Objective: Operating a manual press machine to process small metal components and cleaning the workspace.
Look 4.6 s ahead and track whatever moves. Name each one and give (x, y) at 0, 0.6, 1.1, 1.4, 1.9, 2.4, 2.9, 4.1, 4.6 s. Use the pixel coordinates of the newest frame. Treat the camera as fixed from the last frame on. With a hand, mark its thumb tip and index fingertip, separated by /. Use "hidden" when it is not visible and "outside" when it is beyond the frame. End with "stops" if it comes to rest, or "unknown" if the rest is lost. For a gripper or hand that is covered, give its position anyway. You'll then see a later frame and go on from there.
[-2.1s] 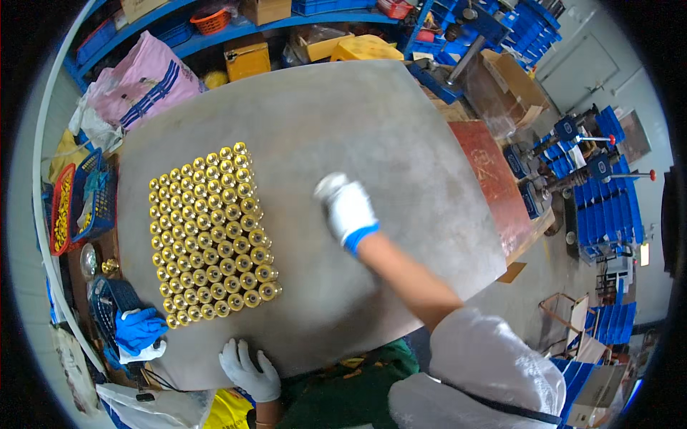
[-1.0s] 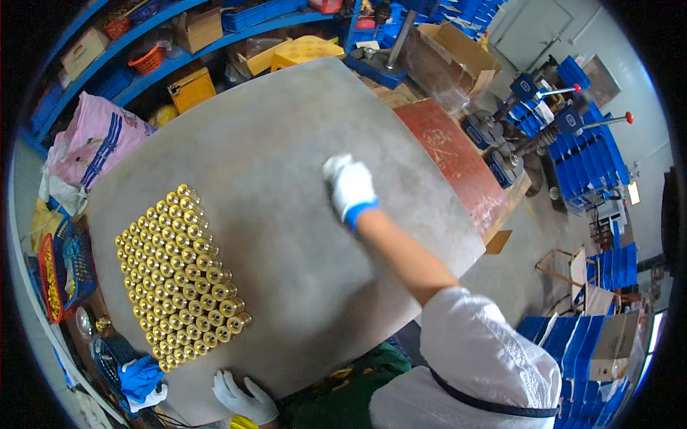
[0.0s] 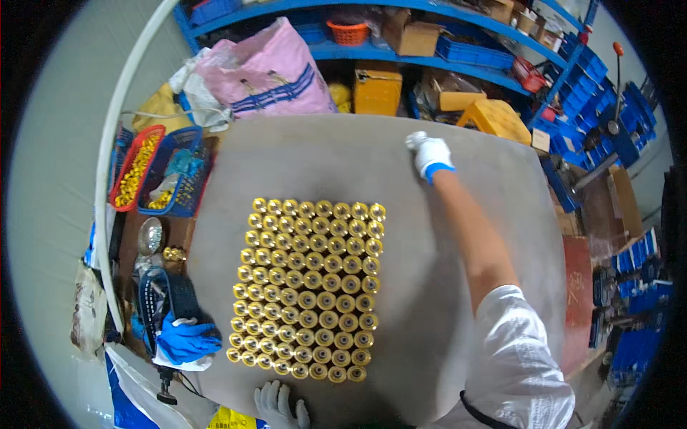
white wiping rag: (415, 140) (411, 287) (474, 401) (520, 415) (362, 373) (257, 397) (202, 419) hidden hidden
left hand: (298, 402)/(282, 388) (303, 398)/(291, 386) (285, 398)/(275, 387) (267, 405)/(259, 394) outside/(230, 427) outside outside outside outside
right hand: (414, 144)/(412, 146) (423, 295)/(416, 291) (471, 404)/(472, 405) (524, 403)/(521, 399) (357, 386)/(360, 383) (260, 406)/(257, 400) (208, 419)/(199, 414) (348, 420)/(349, 423) (399, 390)/(393, 408)

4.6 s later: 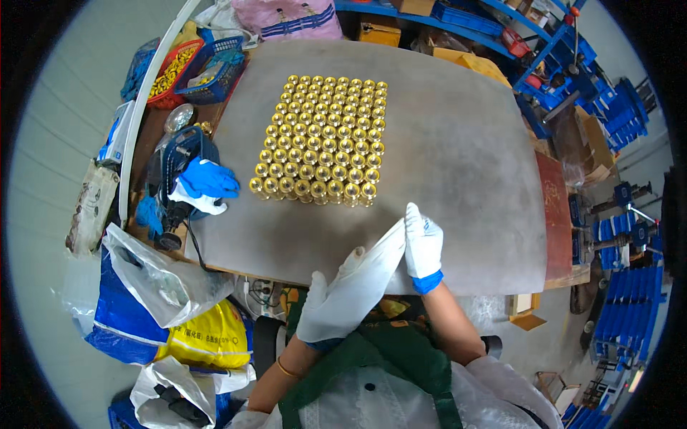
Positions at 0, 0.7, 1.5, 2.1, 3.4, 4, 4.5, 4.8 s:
white fabric glove: (354, 287) (385, 215) stops
blue rubber glove: hidden hidden (352, 258) (345, 248) (365, 233) (354, 237) (366, 253) (380, 264)
left hand: (314, 270)/(359, 254) (288, 238)/(314, 221) (370, 252)/(365, 224) (364, 269)/(362, 236) (365, 276)/(371, 250) (304, 238)/(334, 201) (308, 243)/(376, 227) (319, 247)/(389, 236)
right hand: (407, 207)/(403, 233) (357, 272)/(361, 262) (370, 253)/(376, 252) (359, 275)/(363, 272) (369, 266)/(371, 258) (386, 253)/(394, 257) (416, 235)/(414, 246) (401, 258)/(415, 271)

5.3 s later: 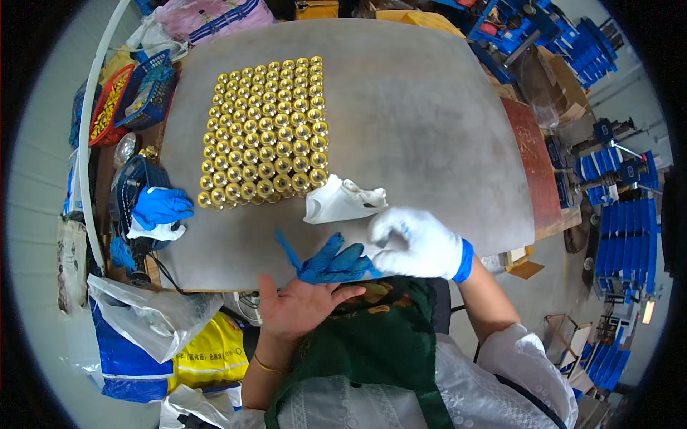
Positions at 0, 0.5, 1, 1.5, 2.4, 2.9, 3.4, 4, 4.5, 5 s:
white fabric glove: (343, 202) (343, 202) (343, 202) (343, 202) (343, 202) (343, 202) (343, 202) (342, 196) (57, 312) (91, 270)
blue rubber glove: (331, 264) (337, 258) (324, 260) (334, 266) (384, 200) (379, 233) (363, 262) (360, 231) (93, 286) (99, 247)
right hand: (370, 249)/(386, 245) (355, 270)/(348, 265) (375, 239)/(391, 243) (345, 253)/(334, 244) (406, 191)/(392, 194) (432, 216)/(413, 207) (432, 246)/(417, 250) (450, 201)/(444, 187) (405, 180)/(398, 170) (387, 187)/(383, 179)

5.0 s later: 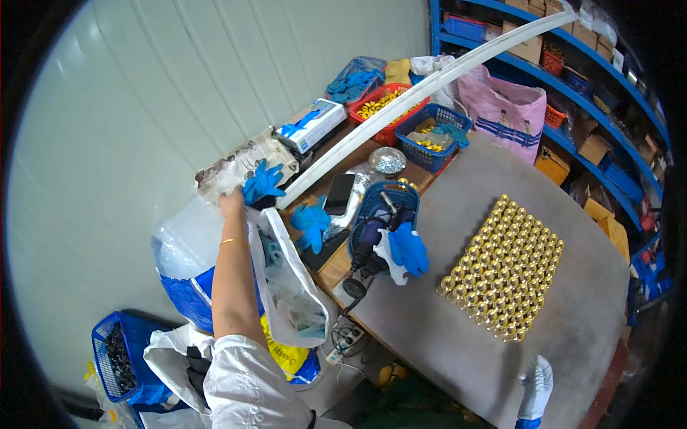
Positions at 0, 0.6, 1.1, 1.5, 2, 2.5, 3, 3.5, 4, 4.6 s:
blue rubber glove: (263, 183) (246, 181) stops
white fabric glove: hidden (523, 358) (514, 370) (504, 382) (499, 389) (478, 386) (449, 365) (378, 200) (404, 222) (404, 222)
blue rubber glove: hidden hidden hidden hidden hidden hidden hidden hidden (516, 370) (499, 366)
left hand: (226, 185)/(209, 190) (506, 403)/(512, 381) (522, 359)/(531, 346) (500, 328)/(501, 336) (514, 349)/(520, 350) (481, 345)/(493, 351) (445, 331)/(446, 331) (368, 167)/(363, 172) (495, 409)/(502, 393) (484, 379)/(485, 367)
right hand: (536, 362)/(535, 354) (556, 329)/(527, 310) (514, 361)/(526, 334) (509, 368)/(522, 347) (496, 370)/(513, 347) (477, 367)/(462, 351) (462, 367)/(446, 351) (487, 387)/(467, 375) (546, 341)/(522, 315) (500, 347)/(512, 323)

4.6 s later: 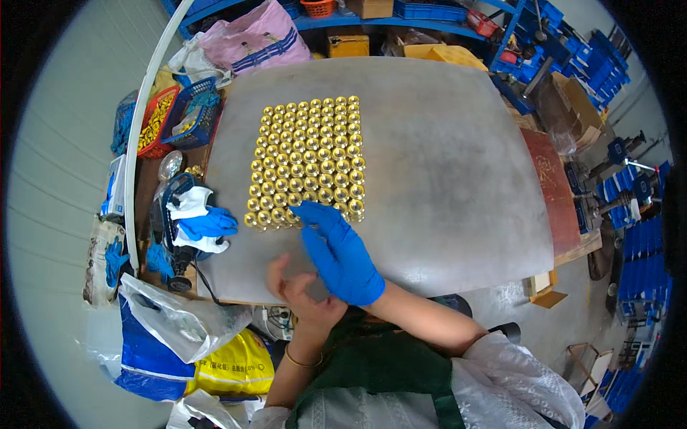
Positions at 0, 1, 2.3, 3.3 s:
blue rubber glove: (341, 255) (384, 246) (388, 238) (371, 260)
left hand: (341, 276)/(315, 267) (370, 263)/(366, 257) (341, 237)/(356, 233) (354, 251)/(344, 243)
right hand: (308, 240)/(304, 210) (377, 271)/(369, 262) (416, 230)/(386, 193) (387, 265)/(357, 249)

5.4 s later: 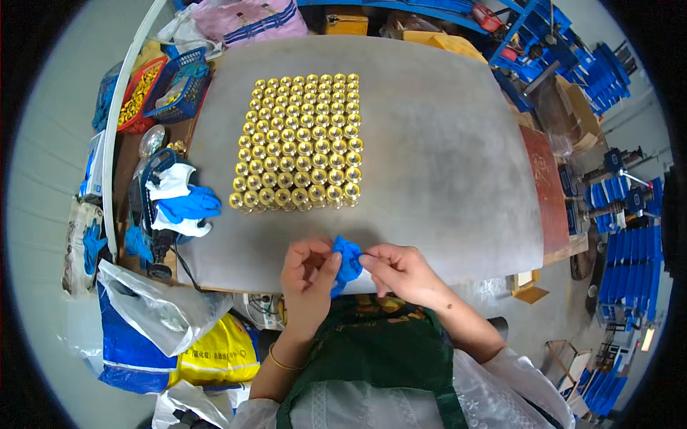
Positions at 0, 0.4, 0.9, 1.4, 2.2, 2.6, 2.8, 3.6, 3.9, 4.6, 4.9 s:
blue rubber glove: (345, 264) (335, 228) (291, 245) (311, 252) stops
small steel bowl: (152, 140) (152, 140) (152, 140) (152, 140) (165, 141) (174, 119) (360, 108) (416, 128) (424, 122) (468, 197) (485, 247)
bunch of small silver screws: hidden hidden hidden hidden (175, 143) (185, 123) (369, 119) (402, 155) (404, 152) (409, 150) (396, 152)
left hand: (335, 258)/(324, 239) (322, 264)/(327, 258) (263, 291)/(280, 275) (268, 241)/(253, 226) (283, 241)/(267, 228) (279, 240)/(261, 228) (269, 238)/(251, 225) (256, 238)/(242, 226) (255, 238)/(243, 225) (419, 202)/(410, 165) (423, 182)/(407, 146)
right hand: (362, 263)/(365, 270) (338, 266)/(341, 258) (307, 269)/(309, 259) (228, 189)/(242, 184) (181, 130)/(188, 128) (204, 106)/(208, 115) (389, 97)/(391, 102) (425, 139)/(411, 118) (429, 135)/(417, 115) (487, 203)/(482, 191) (499, 250)/(493, 236)

